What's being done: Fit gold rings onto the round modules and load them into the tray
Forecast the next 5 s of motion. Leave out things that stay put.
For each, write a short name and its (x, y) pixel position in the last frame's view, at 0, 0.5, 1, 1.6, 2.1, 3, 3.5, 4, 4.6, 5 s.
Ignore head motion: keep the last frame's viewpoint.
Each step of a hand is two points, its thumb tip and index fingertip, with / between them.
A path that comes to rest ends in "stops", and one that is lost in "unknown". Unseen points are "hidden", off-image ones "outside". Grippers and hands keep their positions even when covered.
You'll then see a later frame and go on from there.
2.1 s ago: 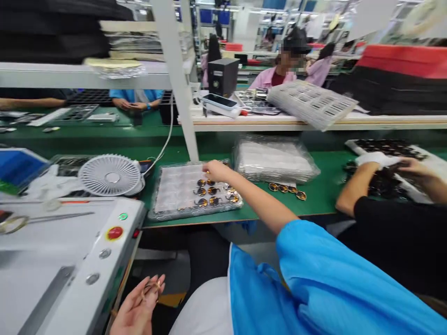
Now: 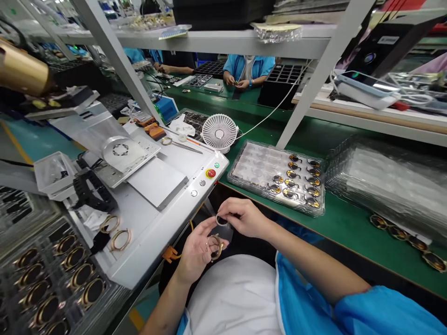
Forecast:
gold ring: (213, 248) (208, 239) (205, 232) (185, 256) (191, 245) (188, 250) (203, 240) (210, 251) (195, 240) (197, 241)
round black module: (222, 220) (214, 218) (208, 216) (188, 225) (189, 217) (190, 222) (195, 220) (206, 215) (210, 221) (200, 241)

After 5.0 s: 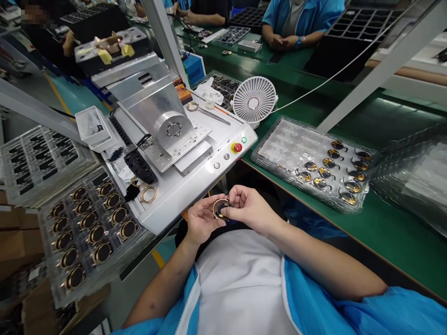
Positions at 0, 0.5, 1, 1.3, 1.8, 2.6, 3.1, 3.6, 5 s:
gold ring: (221, 208) (220, 211) (221, 212) (216, 205) (205, 201) (210, 198) (212, 199) (211, 199) hidden
round black module: (222, 209) (221, 211) (221, 212) (216, 205) (205, 201) (210, 198) (212, 199) (211, 199) hidden
left hand: (226, 224)/(216, 199) (227, 225)/(215, 199) (227, 224)/(215, 201) (217, 215)/(209, 195) (210, 209)/(193, 187) (213, 206)/(193, 184) (214, 208)/(195, 185) (213, 208)/(195, 186) (98, 227)/(93, 222)
right hand: (220, 214)/(232, 204) (221, 213)/(229, 200) (215, 215)/(228, 209) (207, 208)/(222, 203) (201, 148)/(216, 154) (204, 201)/(217, 200) (206, 203)/(217, 204) (208, 202)/(217, 200) (247, 187)/(243, 180)

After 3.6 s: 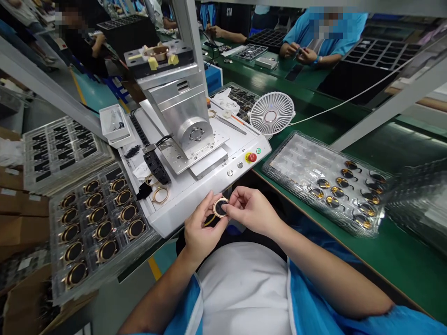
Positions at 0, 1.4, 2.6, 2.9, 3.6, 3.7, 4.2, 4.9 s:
gold ring: (221, 207) hidden hidden hidden outside stops
round black module: (221, 207) hidden hidden hidden outside stops
gold ring: (158, 52) (158, 52) outside (256, 138) (256, 170) (246, 190) (243, 210) (236, 217)
gold ring: hidden (91, 231) (110, 40) (148, 30) stops
left hand: (224, 216)/(211, 192) (106, 223)/(101, 217) (129, 51)/(134, 65) (181, 98)/(165, 66) (228, 208)/(224, 195) (234, 207)/(231, 194) (247, 214)/(242, 200) (240, 218)/(235, 208)
right hand: (221, 210)/(230, 208) (262, 198)/(258, 190) (152, 25)/(155, 5) (254, 144)/(254, 131) (247, 182)/(249, 158) (245, 201)/(244, 173) (295, 185)/(295, 178) (327, 181)/(322, 177)

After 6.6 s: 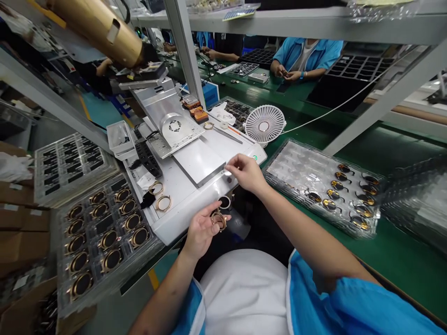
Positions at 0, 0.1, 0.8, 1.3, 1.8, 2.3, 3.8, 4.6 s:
gold ring: (219, 221) (217, 226) (251, 230) (245, 230) (237, 221) (240, 225) (219, 220) (224, 214)
round black module: (224, 202) (224, 205) (244, 194) (248, 201) (247, 220) (244, 224) (220, 220) (224, 214)
left hand: (220, 228)/(221, 203) (218, 232)/(219, 205) (255, 242)/(248, 207) (245, 240)/(247, 214) (238, 233)/(230, 209) (242, 239)/(232, 213) (227, 228)/(210, 199) (230, 223)/(213, 196)
right hand: (225, 168)/(228, 170) (222, 158)/(224, 159) (240, 195)/(240, 195) (242, 207)/(243, 204) (239, 219)/(247, 220) (238, 227)/(244, 215) (219, 157)/(230, 162) (224, 217)/(234, 217)

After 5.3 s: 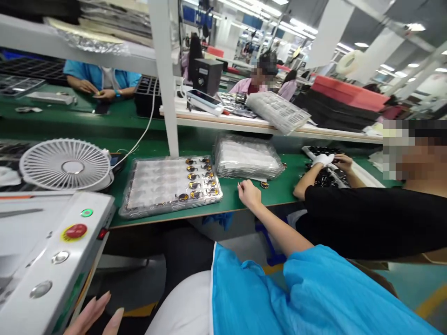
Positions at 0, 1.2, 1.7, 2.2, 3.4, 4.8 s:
right hand: (238, 187)/(237, 189) (166, 265)/(168, 253) (167, 282)/(169, 275) (161, 282)/(162, 279) (162, 291)/(172, 289) outside

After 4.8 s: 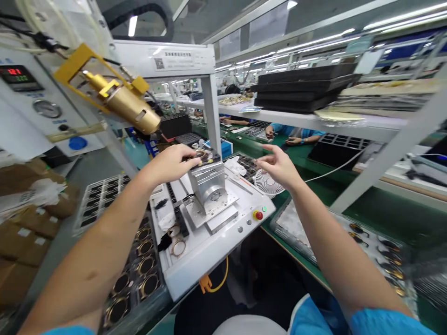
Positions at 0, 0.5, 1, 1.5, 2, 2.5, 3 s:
gold ring: (259, 154) (292, 226) (262, 224) (261, 225) (253, 275) (245, 283) (244, 282)
gold ring: (198, 155) (211, 153) (221, 150) (221, 150) (221, 150) (221, 150) hidden
round black module: (356, 228) (356, 228) (356, 228) (356, 228) (356, 228) (359, 223) (347, 219)
left hand: (202, 158)/(200, 161) (208, 154)/(203, 160) (219, 173)/(206, 155) (240, 257)/(236, 242) (268, 284)/(261, 262) (255, 284)/(250, 269) (255, 288)/(249, 271)
right hand: (257, 158)/(262, 145) (291, 220)/(295, 214) (262, 227)/(265, 204) (262, 234)/(262, 211) (258, 307)/(256, 254) (353, 216)/(360, 224) (343, 220)/(337, 220)

